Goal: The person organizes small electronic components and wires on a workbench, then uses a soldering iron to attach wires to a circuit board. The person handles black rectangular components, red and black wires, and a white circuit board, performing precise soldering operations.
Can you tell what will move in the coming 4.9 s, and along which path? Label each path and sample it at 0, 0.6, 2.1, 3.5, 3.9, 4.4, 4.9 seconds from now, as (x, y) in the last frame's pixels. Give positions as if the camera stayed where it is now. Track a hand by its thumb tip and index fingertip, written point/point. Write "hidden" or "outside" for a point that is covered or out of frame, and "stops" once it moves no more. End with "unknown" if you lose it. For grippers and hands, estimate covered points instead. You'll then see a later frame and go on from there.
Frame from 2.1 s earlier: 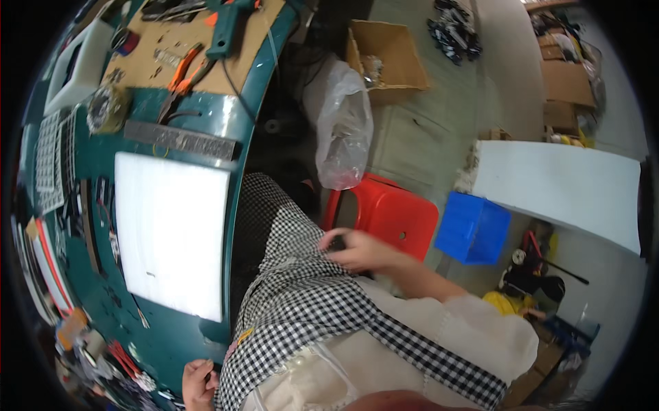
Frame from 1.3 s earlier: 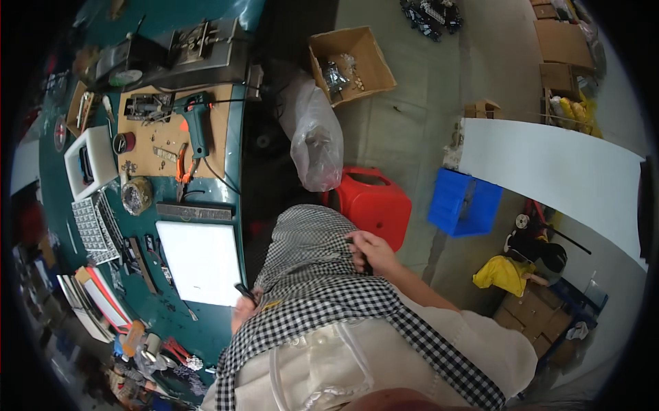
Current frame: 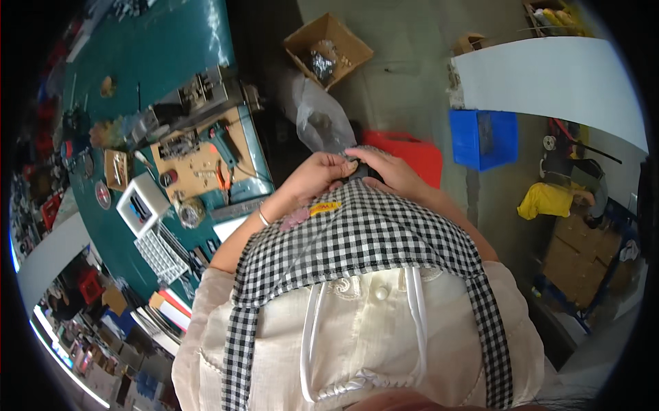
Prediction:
left hand: (354, 162)/(357, 174) (412, 108)/(408, 118) unknown
right hand: (360, 179)/(354, 153) (405, 121)/(398, 96) unknown

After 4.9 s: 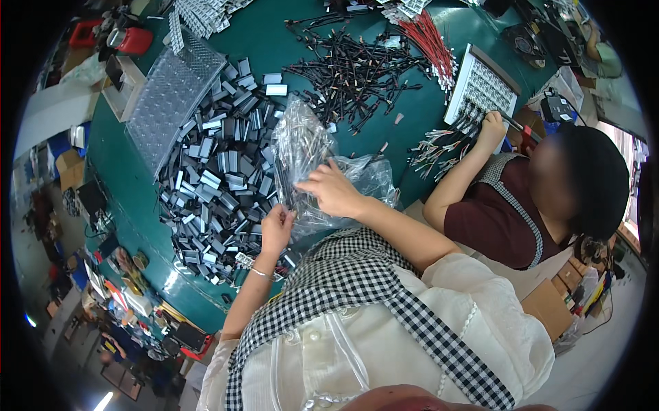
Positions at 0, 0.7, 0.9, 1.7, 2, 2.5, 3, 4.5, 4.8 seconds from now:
left hand: (293, 213)/(287, 218) (291, 287)/(293, 284) (294, 290)/(295, 287) (296, 299)/(297, 295) (295, 301)/(296, 296) (294, 308)/(296, 302) (285, 311)/(288, 305) (276, 346)/(289, 338) outside
right hand: (319, 194)/(300, 186) (322, 256)/(309, 254) (339, 266)/(325, 261) (371, 287)/(353, 278) (379, 283)/(360, 276) (377, 279)/(359, 273) (384, 285)/(369, 276) (367, 279)/(354, 276) (375, 281)/(360, 278)

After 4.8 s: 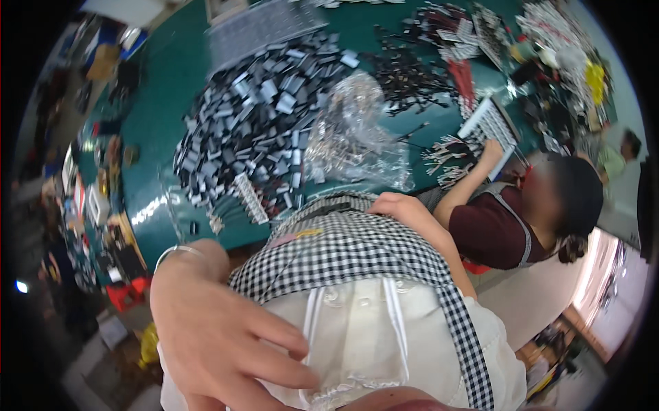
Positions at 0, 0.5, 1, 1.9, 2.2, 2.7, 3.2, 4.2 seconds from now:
clear plastic bag of parts: (352, 136) (350, 135) (354, 136) (332, 150) (336, 143) (348, 144) stops
left hand: (255, 409)/outside (221, 395)/(218, 392) (181, 317)/(204, 340) (260, 190)/(250, 167) (256, 187)/(250, 168) (293, 199)/(293, 181) (297, 195)/(294, 176) (297, 190)/(295, 173)
right hand: (383, 219)/(370, 213) (369, 137)/(384, 112) (373, 132)/(368, 111) (356, 168)/(349, 145) (344, 172)/(345, 147) (396, 114)/(405, 112) (394, 88)/(417, 71) (413, 65)/(416, 70)

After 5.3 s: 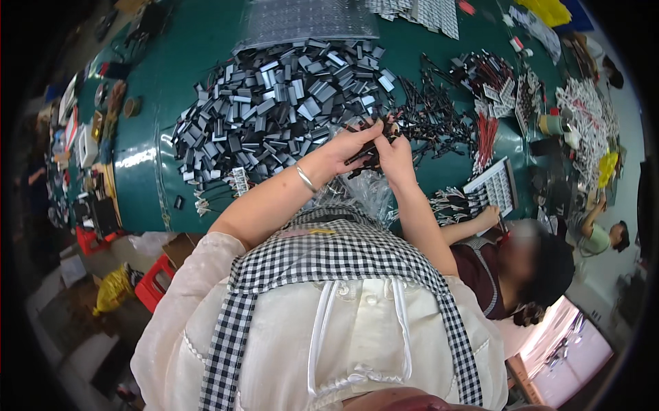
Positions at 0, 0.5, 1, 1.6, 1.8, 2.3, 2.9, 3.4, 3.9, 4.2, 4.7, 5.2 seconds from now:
bundle of short black cables: (369, 146) (377, 132) (340, 136) (329, 172) (334, 141) (304, 140) (332, 163) (329, 156) (314, 171) (304, 174) (306, 180) (296, 183)
left hand: (376, 122)/(382, 132) (379, 109)/(391, 116) (355, 133)/(355, 137) (344, 163)/(343, 162) (341, 151)/(336, 137) (322, 146)/(319, 147) (341, 155)/(342, 161) (335, 142)/(339, 150) (316, 149)/(318, 159) (305, 149)/(307, 159) (310, 164)/(321, 158) (298, 168)/(309, 160)
right hand: (374, 131)/(369, 128) (374, 131)/(392, 109) (368, 162)/(384, 146) (369, 166)/(372, 165) (350, 175)/(353, 171) (345, 175)/(349, 173) (346, 176)/(352, 172) (386, 176)/(385, 173) (384, 165)/(394, 168) (399, 171)/(406, 172) (394, 167)/(395, 157) (396, 155)/(398, 151)

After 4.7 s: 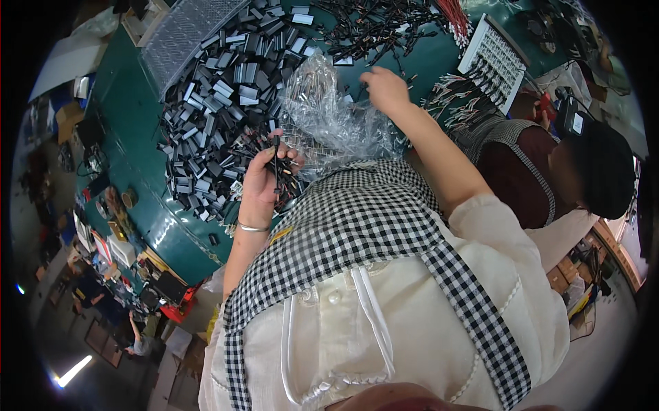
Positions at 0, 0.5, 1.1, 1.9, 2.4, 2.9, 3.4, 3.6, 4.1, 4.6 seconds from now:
bundle of short black cables: (278, 164) (273, 172) (282, 155) (274, 149) (277, 155) (277, 163) (288, 150) (294, 142) (278, 134) (272, 177)
left hand: (271, 149)/(280, 135) (264, 158)/(272, 143) (289, 147)/(292, 134) (278, 137)/(281, 124) (282, 146)/(283, 133) (277, 149)/(278, 138) (288, 136)/(292, 124) (299, 132)/(303, 122) (271, 114)/(281, 105) (249, 175)/(272, 147)
right hand: (371, 90)/(365, 79) (366, 76)/(366, 71) (347, 55)/(350, 32) (353, 46)/(359, 33) (345, 34)/(343, 22) (352, 42)/(351, 36) outside outside (269, 97)/(261, 93) (252, 157)/(240, 148)

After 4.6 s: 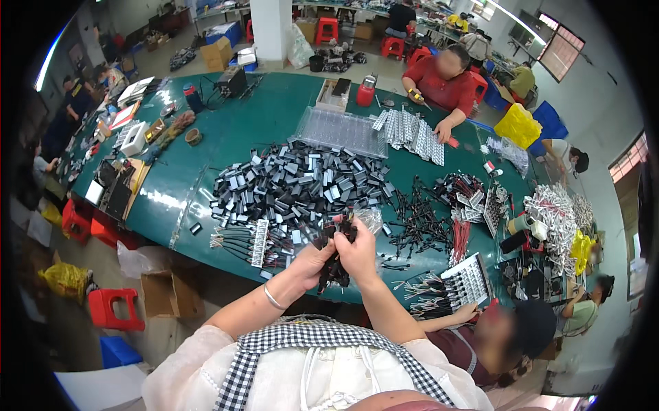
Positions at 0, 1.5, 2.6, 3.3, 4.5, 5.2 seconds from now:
bundle of short black cables: (335, 252) (123, 350) (59, 318) (58, 237) (96, 155) (89, 157)
left hand: (331, 238)/(345, 238) (135, 351)/(132, 340) (63, 321)/(65, 313) (61, 239)/(65, 235) (99, 158)/(98, 154) (81, 234)/(83, 228)
right hand: (340, 232)/(338, 221) (124, 354)/(116, 338) unknown

